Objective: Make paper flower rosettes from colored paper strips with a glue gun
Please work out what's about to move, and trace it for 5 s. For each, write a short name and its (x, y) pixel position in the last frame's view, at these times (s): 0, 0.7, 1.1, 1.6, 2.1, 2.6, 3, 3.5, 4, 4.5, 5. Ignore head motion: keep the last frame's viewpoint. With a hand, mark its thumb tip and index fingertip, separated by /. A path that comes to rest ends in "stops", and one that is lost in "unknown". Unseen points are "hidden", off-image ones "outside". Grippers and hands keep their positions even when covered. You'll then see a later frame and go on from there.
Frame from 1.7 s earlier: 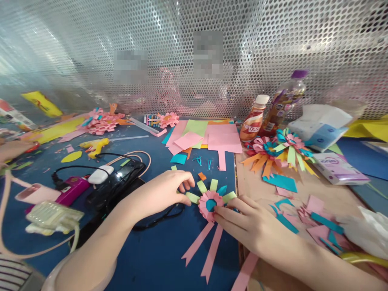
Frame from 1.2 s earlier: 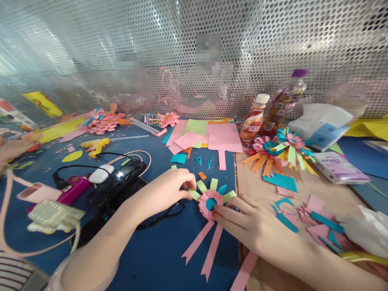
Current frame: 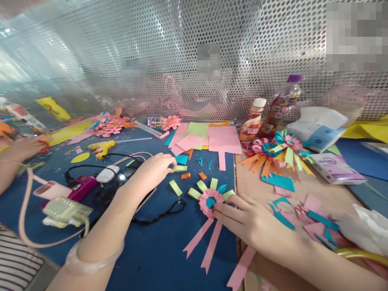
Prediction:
light green paper loop: (180, 168) (184, 203) (186, 205) (190, 209) stops
left hand: (173, 168)/(176, 170) (170, 209)/(171, 212) (169, 209)/(173, 213) (174, 213)/(179, 215) (178, 212)/(181, 213) (185, 196)/(196, 186) (187, 190)/(193, 196) (182, 187)/(201, 180) (193, 188)/(208, 185) (199, 185)/(209, 184) (202, 184)/(205, 188)
right hand: (226, 217)/(215, 217) (232, 201)/(226, 190) (220, 218)/(218, 215) stops

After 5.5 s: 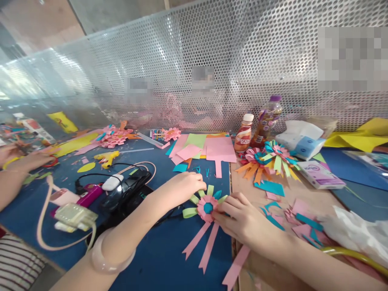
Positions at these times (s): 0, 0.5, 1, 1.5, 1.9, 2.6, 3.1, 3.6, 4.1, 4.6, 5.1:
light green paper loop: hidden (176, 194) (189, 193) (233, 208) (232, 203) (223, 221) (222, 219) (223, 223) stops
left hand: (198, 190)/(204, 194) (171, 186)/(184, 182) (182, 200)/(182, 201) (229, 225)/(227, 225) (225, 212)/(232, 211) (206, 201)/(210, 203) (205, 200)/(208, 202) (193, 190)/(195, 188) (191, 190)/(184, 196) (190, 223)/(185, 210) (188, 215)/(183, 212)
right hand: (219, 219)/(214, 218) (217, 221)/(213, 215) (237, 208)/(225, 198) (235, 224)/(233, 220) (234, 207)/(229, 200) (237, 230)/(220, 224) (232, 228)/(218, 221) (231, 230)/(222, 220) (220, 222)/(223, 222) (233, 224)/(232, 226) (232, 224)/(229, 223)

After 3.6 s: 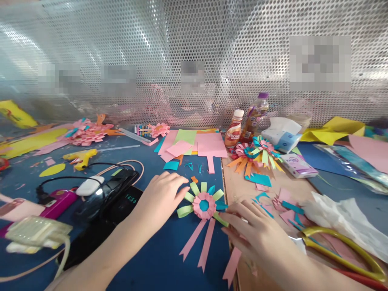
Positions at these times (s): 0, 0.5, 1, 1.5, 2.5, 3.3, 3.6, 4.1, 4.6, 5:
small orange paper loop: (178, 181) (178, 181) (178, 181) (178, 181) (180, 180) (177, 180) (182, 197) (194, 231) (197, 221) (196, 217)
small orange paper loop: (194, 179) (194, 179) (194, 179) (194, 179) (191, 181) (210, 208) (222, 224) (217, 232) (216, 227) (213, 224)
left hand: (188, 188)/(189, 186) (185, 188)/(178, 195) (186, 223)/(179, 210) (183, 215)/(177, 213) (181, 183)/(181, 182) (177, 183)/(183, 183) (190, 228)/(201, 237) (193, 228)/(197, 231) (192, 221)/(191, 229) (189, 218)/(193, 224)
right hand: (229, 225)/(219, 216) (217, 218)/(219, 218) (230, 219)/(228, 221) (229, 219)/(225, 219) (191, 180)/(194, 175) (199, 167)/(205, 166) (225, 217)/(233, 224) (224, 235)/(227, 240) (231, 243)/(218, 240) (234, 249)/(220, 234)

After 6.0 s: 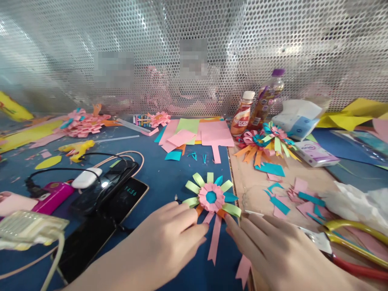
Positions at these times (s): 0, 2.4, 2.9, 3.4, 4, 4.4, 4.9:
pink notched paper strip: (204, 226) (197, 234) (198, 236) (200, 238) (200, 235) (201, 234) (200, 230)
left hand: (201, 232)/(205, 233) (169, 269)/(200, 232) unknown
right hand: (245, 241)/(226, 226) (227, 277)/(213, 264) (217, 275)/(209, 247) stops

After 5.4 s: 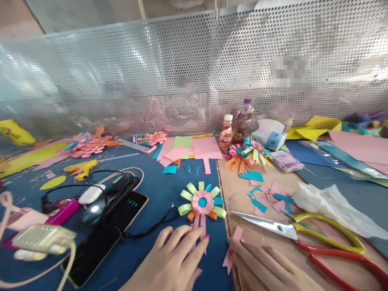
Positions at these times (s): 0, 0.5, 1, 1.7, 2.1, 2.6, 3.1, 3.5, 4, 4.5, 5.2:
pink notched paper strip: (233, 248) (235, 251) (226, 243) (215, 232) (213, 230) (211, 226) (210, 225) (212, 226) (212, 226) (216, 230) (216, 231)
left hand: (199, 263)/(209, 243) (196, 264)/(203, 241) (187, 265)/(196, 238) (186, 263)/(196, 237) (190, 262)/(198, 233) (191, 259)/(199, 230) (198, 261)/(201, 229) (199, 263)/(202, 231) (197, 263)/(200, 233) (202, 264)/(205, 236) (213, 268)/(222, 240)
right hand: (250, 271)/(227, 258) (242, 261)/(228, 252) (247, 267)/(227, 255) (236, 254)/(217, 240) (233, 257)/(216, 242) (225, 246)/(209, 230) (226, 246)/(210, 230) (230, 246)/(213, 234) (230, 247)/(213, 237) (229, 233)/(214, 224) (230, 231)/(215, 222)

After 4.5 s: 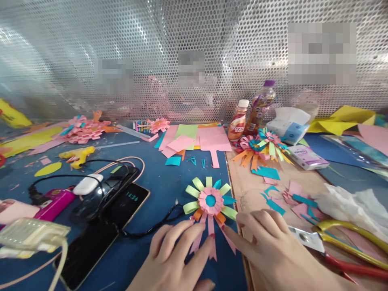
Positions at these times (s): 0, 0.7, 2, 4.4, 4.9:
pink notched paper strip: (198, 237) (200, 228) (199, 234) hidden (198, 233)
left hand: (210, 273)/(213, 240) (224, 279)/(235, 247) (202, 257)/(198, 218) unknown
right hand: (243, 241)/(224, 228) (246, 240)/(225, 226) (236, 231)/(232, 225) (243, 238)/(229, 239) (239, 235)/(228, 231)

